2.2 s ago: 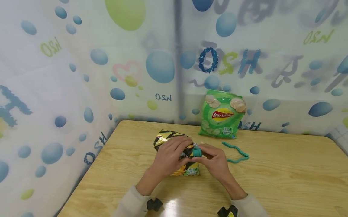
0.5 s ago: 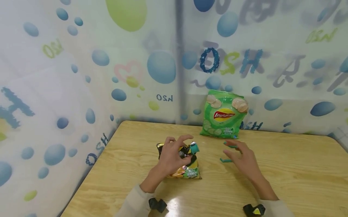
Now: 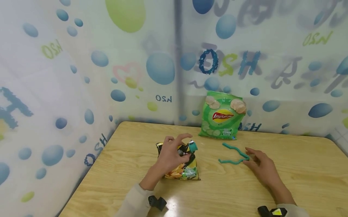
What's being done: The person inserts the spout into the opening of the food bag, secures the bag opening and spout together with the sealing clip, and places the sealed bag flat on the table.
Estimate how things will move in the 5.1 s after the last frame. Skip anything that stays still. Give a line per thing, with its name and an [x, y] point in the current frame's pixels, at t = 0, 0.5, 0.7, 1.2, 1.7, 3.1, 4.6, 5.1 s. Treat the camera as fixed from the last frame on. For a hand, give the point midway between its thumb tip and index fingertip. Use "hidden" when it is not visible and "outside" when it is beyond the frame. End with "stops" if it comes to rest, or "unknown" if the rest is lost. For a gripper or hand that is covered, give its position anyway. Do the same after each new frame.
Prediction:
black and yellow chip bag: [178, 163] [181, 163] [183, 163] [181, 162] [184, 163] [185, 164] stops
teal spout: [192, 147] [195, 145] [196, 144] [194, 143] [196, 143] [199, 145] [200, 146] [202, 148]
teal sealing clip: [236, 155] [231, 153] [229, 153] [225, 147] [203, 148] [196, 145] stops
right hand: [243, 153] [239, 157] [237, 158] [231, 155] [209, 158] [200, 153] [198, 155] [199, 158]

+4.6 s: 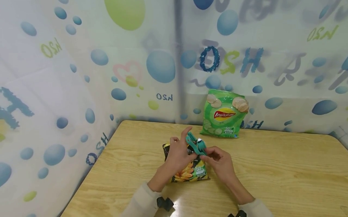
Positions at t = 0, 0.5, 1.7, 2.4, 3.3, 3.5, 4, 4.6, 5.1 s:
black and yellow chip bag: [186, 164] [186, 166] [185, 167] [184, 167] [185, 168] [186, 168] [189, 173] [187, 174] [187, 175]
left hand: [191, 140] [196, 145] [196, 146] [196, 145] [196, 147] [197, 145] [198, 147] [197, 146] [194, 143]
right hand: [199, 154] [200, 157] [204, 147] [201, 151] [201, 150] [202, 149] [203, 148] [203, 150] [200, 150]

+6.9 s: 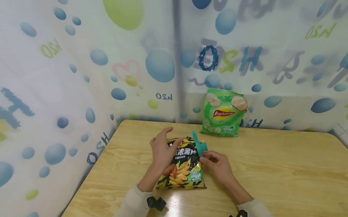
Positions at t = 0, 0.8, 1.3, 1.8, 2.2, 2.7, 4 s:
black and yellow chip bag: [182, 164] [182, 160] [179, 160] [177, 158] [175, 160] [174, 160] [159, 153]
teal spout: [203, 146] [206, 143] [203, 142] [202, 142] [198, 143] [196, 141] [178, 138]
teal sealing clip: [198, 144] [201, 141] [199, 140] [197, 140] [193, 141] [191, 139] [174, 138]
left hand: [175, 133] [167, 142] [163, 142] [164, 138] [163, 139] [160, 137] [150, 151]
right hand: [198, 157] [200, 153] [197, 152] [195, 151] [192, 151] [190, 150] [172, 161]

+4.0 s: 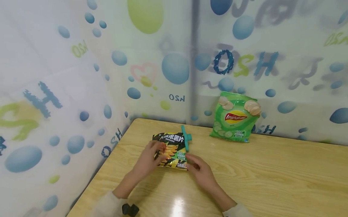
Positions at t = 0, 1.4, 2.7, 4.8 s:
black and yellow chip bag: [170, 151] [161, 136] stops
teal spout: [189, 137] [178, 124] stops
teal sealing clip: [185, 138] [175, 125] stops
left hand: [161, 148] [151, 143] [206, 151] [271, 204]
right hand: [182, 160] [170, 152] [247, 175] unknown

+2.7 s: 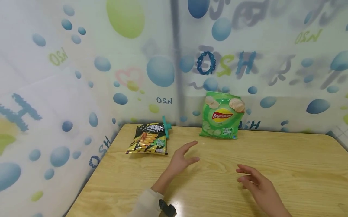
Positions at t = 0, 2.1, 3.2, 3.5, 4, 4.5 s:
gray sealing clip: hidden [280, 202] [227, 168] [221, 162] [218, 160] [221, 162]
red spout: hidden [284, 200] [227, 169] [220, 164] [217, 160] [221, 162]
left hand: [196, 150] [259, 197] [219, 167] [210, 163] [203, 160] [203, 163]

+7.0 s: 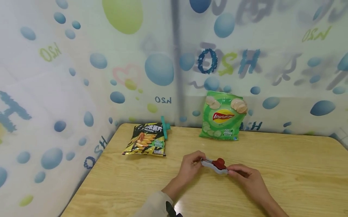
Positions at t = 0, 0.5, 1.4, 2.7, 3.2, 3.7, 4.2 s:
gray sealing clip: [215, 167] [218, 167] [223, 163] [259, 161] [262, 163] stops
red spout: [219, 163] [220, 162] [218, 153] stops
left hand: [202, 161] [206, 161] [207, 159] [198, 148] [194, 136] [200, 128] [203, 125]
right hand: [226, 170] [227, 167] [233, 162] [267, 159] [245, 156] [217, 156] [215, 155]

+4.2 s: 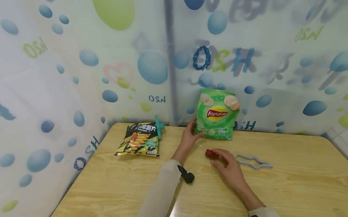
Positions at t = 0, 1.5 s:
red spout: [212, 155] [223, 153]
green Lay's chip bag: [217, 115] [199, 127]
left hand: [198, 124] [184, 140]
right hand: [209, 155] [218, 154]

